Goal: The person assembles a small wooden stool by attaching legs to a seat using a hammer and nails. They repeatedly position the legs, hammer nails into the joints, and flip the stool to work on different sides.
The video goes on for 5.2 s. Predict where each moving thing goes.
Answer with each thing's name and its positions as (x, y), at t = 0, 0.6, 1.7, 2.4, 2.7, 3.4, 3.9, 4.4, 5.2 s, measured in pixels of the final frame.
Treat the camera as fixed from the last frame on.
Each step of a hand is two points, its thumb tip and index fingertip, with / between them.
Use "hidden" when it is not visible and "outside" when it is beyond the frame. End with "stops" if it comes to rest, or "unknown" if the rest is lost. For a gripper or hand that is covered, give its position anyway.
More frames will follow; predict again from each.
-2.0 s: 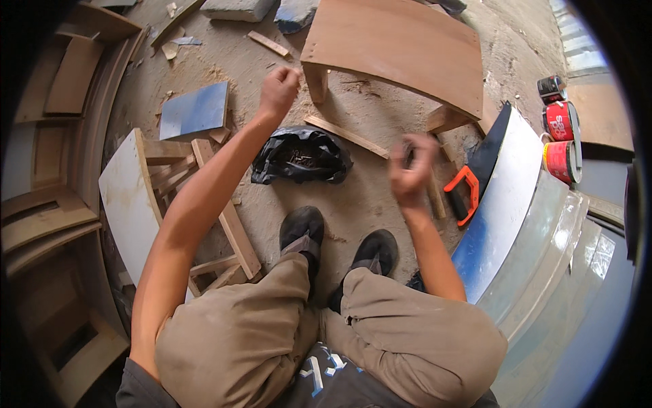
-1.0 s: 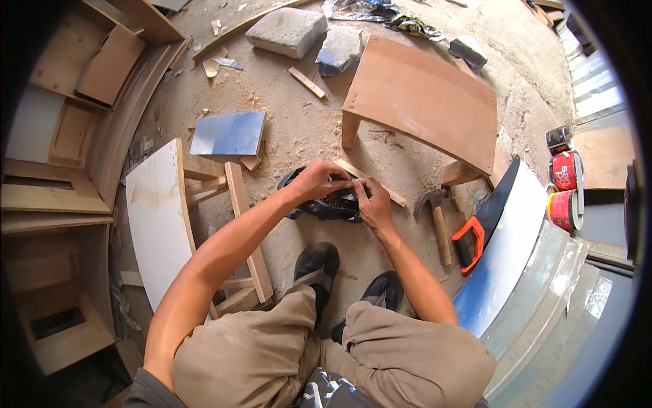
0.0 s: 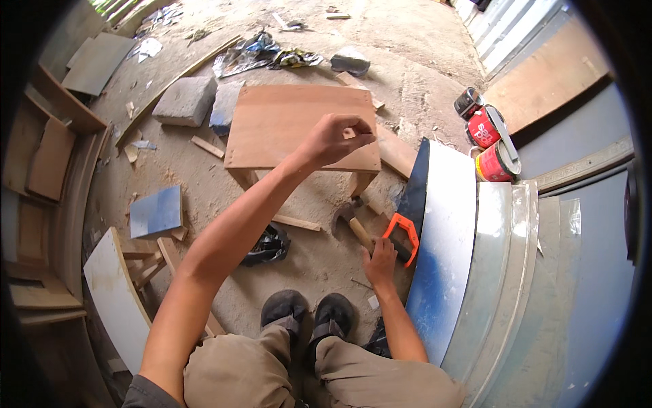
claw hammer with wooden handle: (357, 226) (395, 215) (368, 232) (424, 173) (411, 155) (406, 159) (406, 161) (404, 166) (403, 170)
small metal nail: (374, 139) (367, 149) (378, 155) (376, 157) (374, 154) (378, 157) stops
left hand: (371, 139)/(370, 136) (364, 150)/(365, 147) (375, 154)/(374, 149) (371, 158)/(372, 152) (369, 157)/(374, 152) (374, 164)/(376, 154) (373, 163)/(377, 159) (376, 164)/(376, 156) (376, 175)/(374, 159)
right hand: (363, 251)/(374, 239) (383, 240)/(382, 249) (354, 259)/(363, 254) (410, 209)/(415, 203) (406, 197)/(419, 180) (409, 198)/(421, 182) (408, 199)/(420, 185) (406, 201)/(419, 187) (405, 206)/(417, 191)

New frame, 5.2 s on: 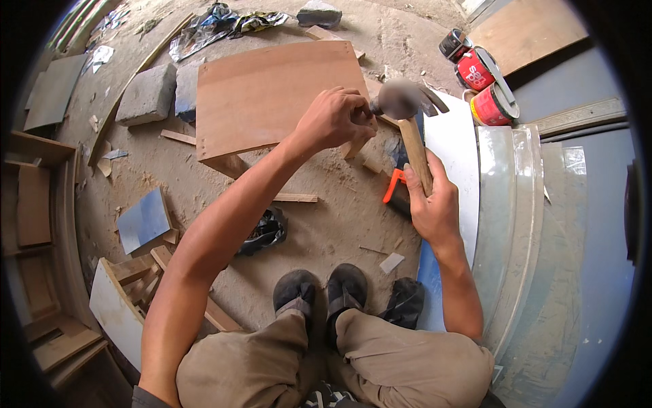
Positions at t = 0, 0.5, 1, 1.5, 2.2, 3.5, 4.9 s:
claw hammer with wooden handle: (411, 133) (430, 115) (406, 132) (423, 126) (401, 128) (352, 229) (352, 229)
left hand: (369, 133)/(364, 116) (365, 134)/(356, 108) (370, 135)/(359, 92) (331, 90)/(344, 71) (331, 92)/(346, 72) (250, 112)/(297, 95) (174, 87)/(199, 86)
right hand: (409, 168)/(420, 148) (421, 155)/(431, 137) (402, 168)/(417, 145) (412, 163)/(426, 143) (405, 158)/(411, 150) (298, 174)/(327, 122) (349, 70)/(348, 70)

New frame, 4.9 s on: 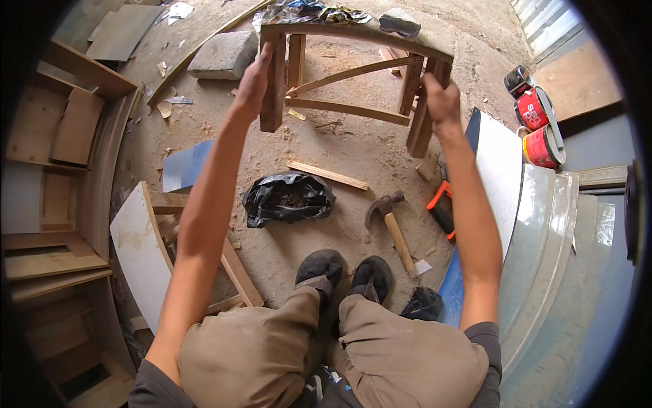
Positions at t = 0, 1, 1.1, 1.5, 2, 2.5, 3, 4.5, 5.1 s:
small wooden stool: (354, 73) (356, 107) (357, 103) (357, 104) (354, 104) (352, 104) (368, 95) (412, 81) (347, 80)
left hand: (259, 46)/(280, 54) (289, 66)/(296, 90) (290, 63)/(298, 85) (295, 64)/(293, 88) (300, 79)/(278, 84) (289, 75)/(287, 91) (297, 52)/(308, 74) (348, 72)/(346, 85) (311, 153)/(307, 131)
right hand: (423, 74)/(421, 75) (417, 84)/(417, 94) (417, 82)/(417, 93) (421, 89)/(436, 96) (424, 113)/(447, 94) (417, 102)/(435, 101) (438, 109)/(450, 108) (470, 109)/(457, 99) (386, 149)/(390, 130)

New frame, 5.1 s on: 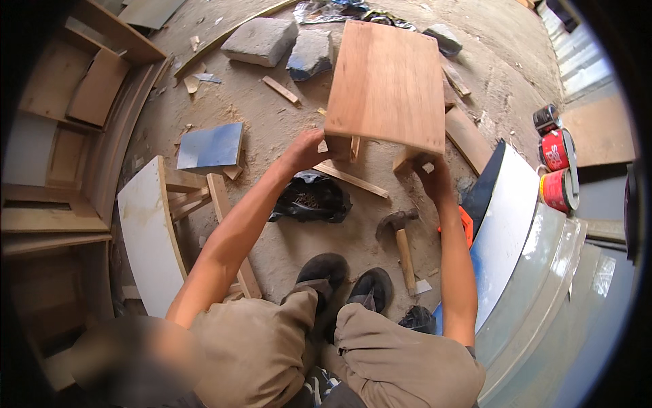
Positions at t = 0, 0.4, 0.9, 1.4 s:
short wooden strip: (280, 89) (280, 89) (299, 97) (342, 69)
left hand: (339, 156)/(339, 135) (288, 116)/(288, 99) (290, 110)/(290, 101) (298, 80)/(313, 86)
right hand: (412, 167)/(419, 149) (406, 179)/(418, 163) (407, 192)/(423, 176) (392, 205)/(393, 193)

